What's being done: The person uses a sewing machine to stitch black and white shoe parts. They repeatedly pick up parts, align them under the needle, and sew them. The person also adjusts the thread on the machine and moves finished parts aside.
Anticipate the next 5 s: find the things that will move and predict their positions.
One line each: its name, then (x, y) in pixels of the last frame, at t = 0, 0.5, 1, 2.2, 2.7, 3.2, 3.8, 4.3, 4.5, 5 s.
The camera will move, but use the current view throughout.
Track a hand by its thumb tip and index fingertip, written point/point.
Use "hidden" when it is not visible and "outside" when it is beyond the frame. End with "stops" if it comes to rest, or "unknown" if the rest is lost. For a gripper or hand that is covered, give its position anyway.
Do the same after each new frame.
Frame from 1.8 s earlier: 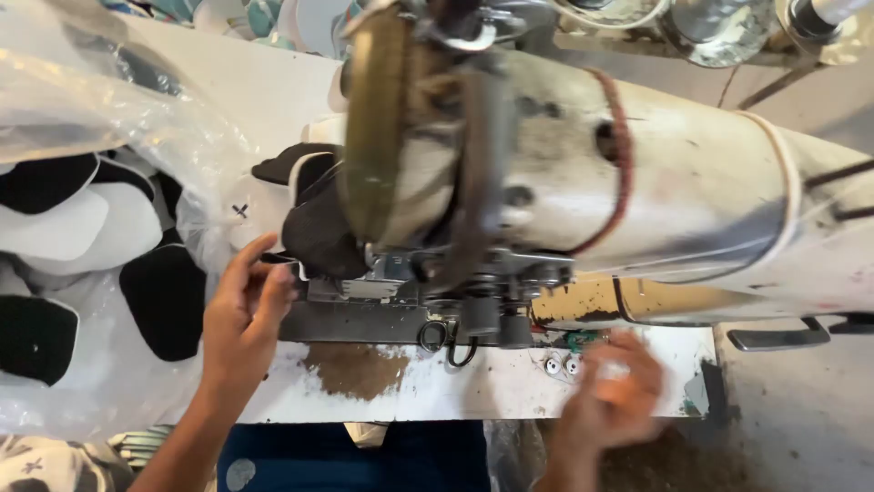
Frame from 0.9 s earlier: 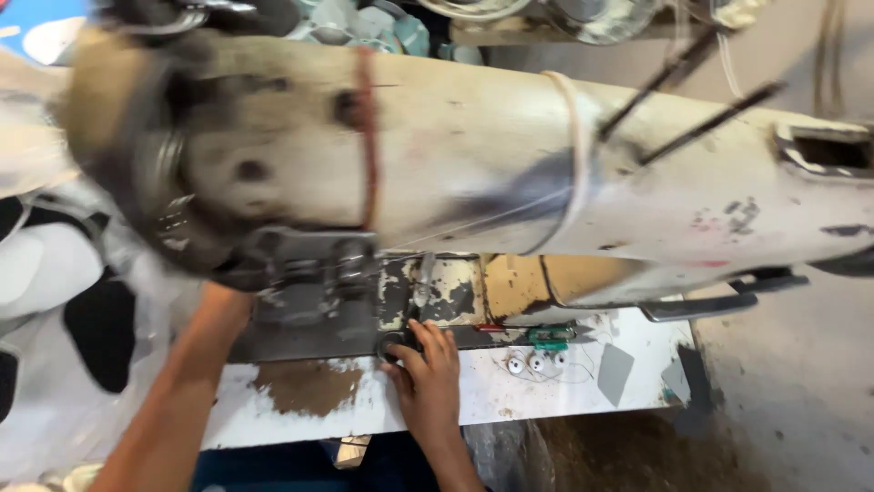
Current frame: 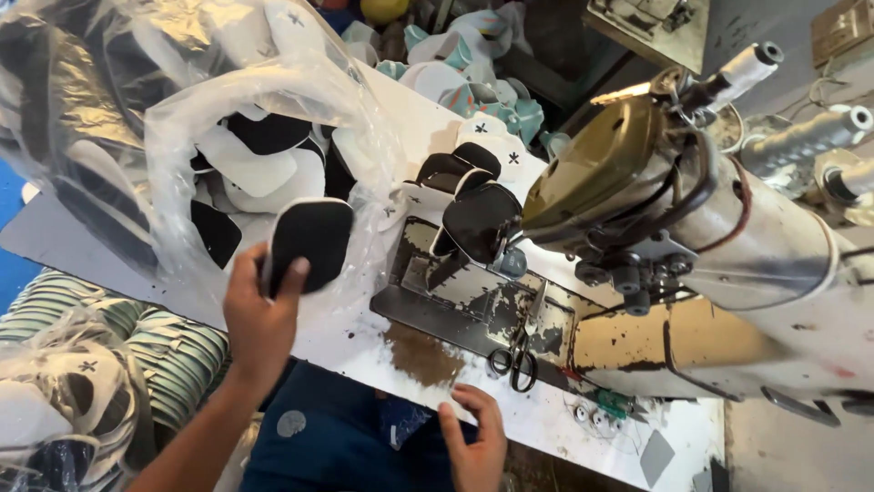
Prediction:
black and white shoe tongue: (309, 246) (415, 358) (437, 342) (488, 224) (494, 201) (484, 210) (489, 240) (510, 200) (503, 193) (475, 205)
black and white shoe tongue: (246, 161) (246, 161) (246, 161) (246, 161) (246, 161) (246, 161) (246, 161) (246, 161) (246, 161) (240, 202)
left hand: (303, 263)/(280, 250) (408, 372)/(393, 303) (450, 390)/(463, 339) (486, 267)/(499, 221) (495, 236)/(504, 200) (456, 244)/(448, 221) (482, 306)/(481, 282) (495, 271)/(490, 239) (492, 261)/(491, 230) (332, 218)/(310, 190)
right hand: (445, 407)/(456, 395) (438, 401)/(433, 382) (476, 341)/(472, 338) (503, 280)/(520, 284) (515, 256)/(530, 274) (508, 263)/(532, 278) (507, 277)/(530, 291) (527, 299)/(538, 293) (756, 312)/(803, 343) (652, 369)/(667, 375)

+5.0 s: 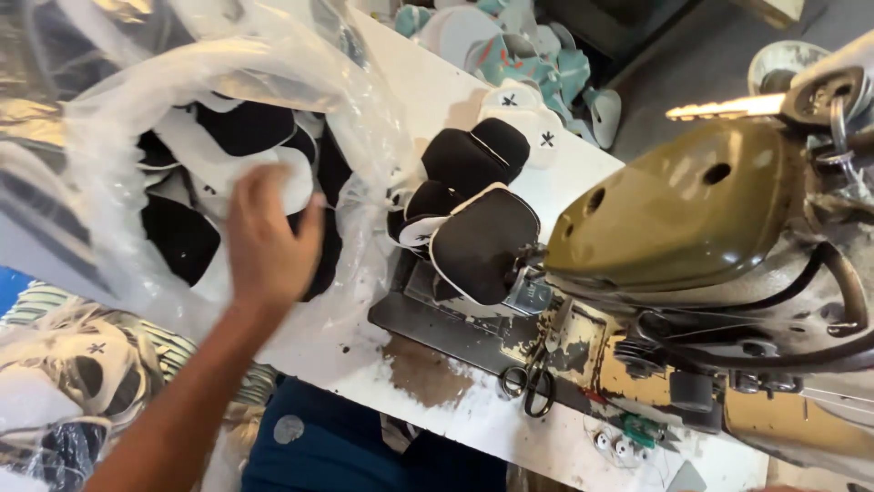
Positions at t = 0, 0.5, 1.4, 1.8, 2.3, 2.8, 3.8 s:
black and white shoe tongue: (218, 161) (246, 163) (381, 365) (386, 367) (432, 365) (469, 294) (489, 230)
left hand: (315, 200)/(289, 164) (225, 204)/(217, 181) (379, 373)/(401, 349) (398, 420)/(416, 375) (448, 426)/(469, 371) (495, 345)/(496, 268) (498, 280)/(527, 218)
right hand: (681, 426)/(698, 435) (410, 415)/(423, 402) (412, 423)/(415, 387) (424, 423)/(446, 379) (477, 372)/(492, 362) (514, 302)/(537, 309) (516, 287)/(540, 308)

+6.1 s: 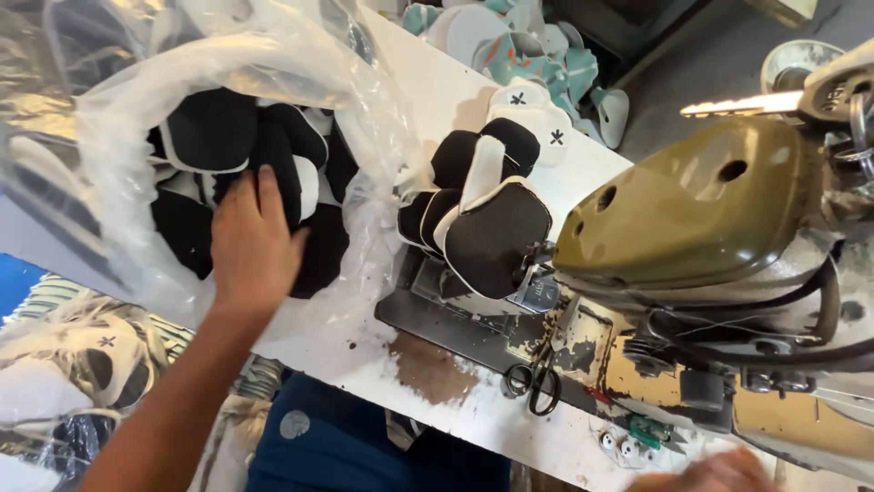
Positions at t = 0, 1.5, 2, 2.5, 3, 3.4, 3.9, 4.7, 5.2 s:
black and white shoe tongue: (212, 130) (400, 346) (452, 287) (460, 239) (482, 205) (489, 181) (455, 194) (470, 206) (457, 169)
black and white shoe tongue: (270, 171) (248, 106) stops
left hand: (302, 216)/(276, 170) (418, 394)/(437, 341) (496, 317)/(490, 237) (482, 270)/(500, 200) (493, 235)/(531, 165) (498, 219)/(522, 148) (439, 217)/(422, 178) (473, 274)/(465, 235) (450, 234)/(453, 197)

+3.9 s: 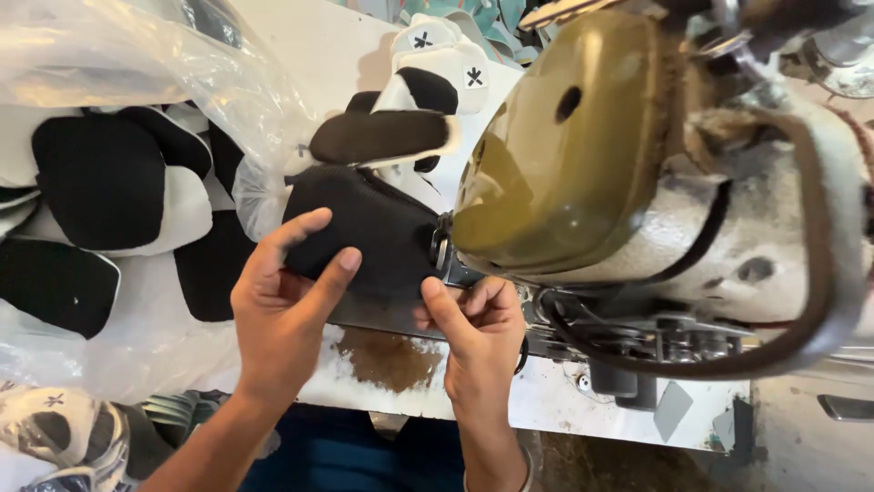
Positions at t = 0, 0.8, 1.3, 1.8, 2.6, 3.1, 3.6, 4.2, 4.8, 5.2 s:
black and white shoe tongue: (362, 232) (362, 257) (367, 220) (339, 215) stops
black and white shoe tongue: (100, 182) (100, 182) (100, 182) (64, 214) (275, 460) (299, 430) (362, 407) (422, 268) (424, 214) (427, 188)
left hand: (348, 262)/(321, 218) (399, 322)/(382, 278) (351, 295)/(351, 245) (63, 232)/outside (261, 491)/(268, 424) (297, 479)/(325, 414) (380, 476)/(396, 399) (441, 316)/(440, 236) (431, 265)/(443, 190) (436, 240)/(455, 162)
right hand: (436, 289)/(471, 306) (428, 299)/(460, 310) (723, 382)/(759, 412) (525, 418)/(541, 427) (350, 454)/(329, 437) (348, 473)/(341, 440) (424, 384)/(414, 361) (465, 277)/(493, 272) (459, 264)/(487, 265) (464, 247)/(494, 262)

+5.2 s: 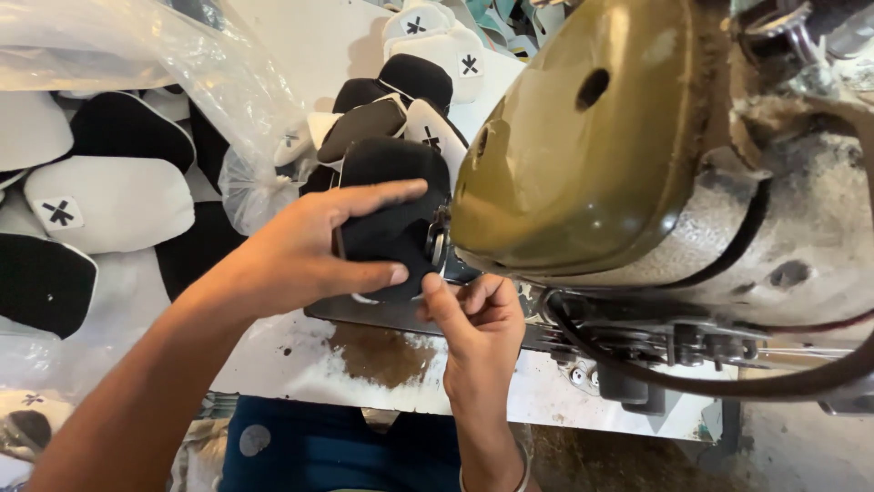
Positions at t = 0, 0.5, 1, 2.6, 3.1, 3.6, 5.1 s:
black and white shoe tongue: (393, 219) (364, 236) (366, 296) (311, 256) stops
black and white shoe tongue: (111, 202) (111, 202) (111, 202) (111, 202) (184, 272) (314, 411) (389, 288)
left hand: (398, 282)/(425, 191) (383, 288)/(367, 239) (389, 357)/(379, 313) (68, 283)/(61, 264) outside outside (398, 369)/(413, 284)
right hand: (436, 285)/(469, 303) (441, 294)/(477, 311) (444, 307)/(475, 315) unknown

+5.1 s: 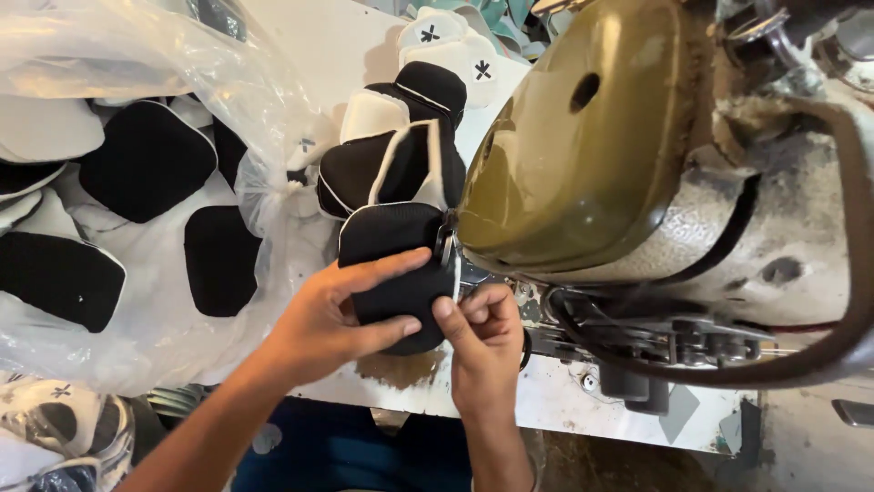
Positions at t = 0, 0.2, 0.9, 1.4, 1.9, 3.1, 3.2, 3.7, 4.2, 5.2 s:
black and white shoe tongue: (396, 277) (408, 255) (415, 202) (391, 215) (401, 267) (354, 299) stops
black and white shoe tongue: (221, 260) (221, 260) (221, 260) (221, 260) (221, 260) (221, 260) (239, 268) (309, 410) (353, 421) (390, 338)
left hand: (411, 330)/(423, 253) (416, 307)/(430, 235) (429, 254)/(447, 188) (382, 257)/(369, 217) (420, 328)/(413, 299) (204, 297)/(131, 258) (224, 315)/(143, 263) outside/(260, 449) outside/(375, 490) (435, 383)/(419, 309)
right hand: (443, 309)/(472, 311) (445, 300)/(471, 304) (458, 271)/(481, 291) (458, 270)/(489, 289) (450, 285)/(482, 296) unknown

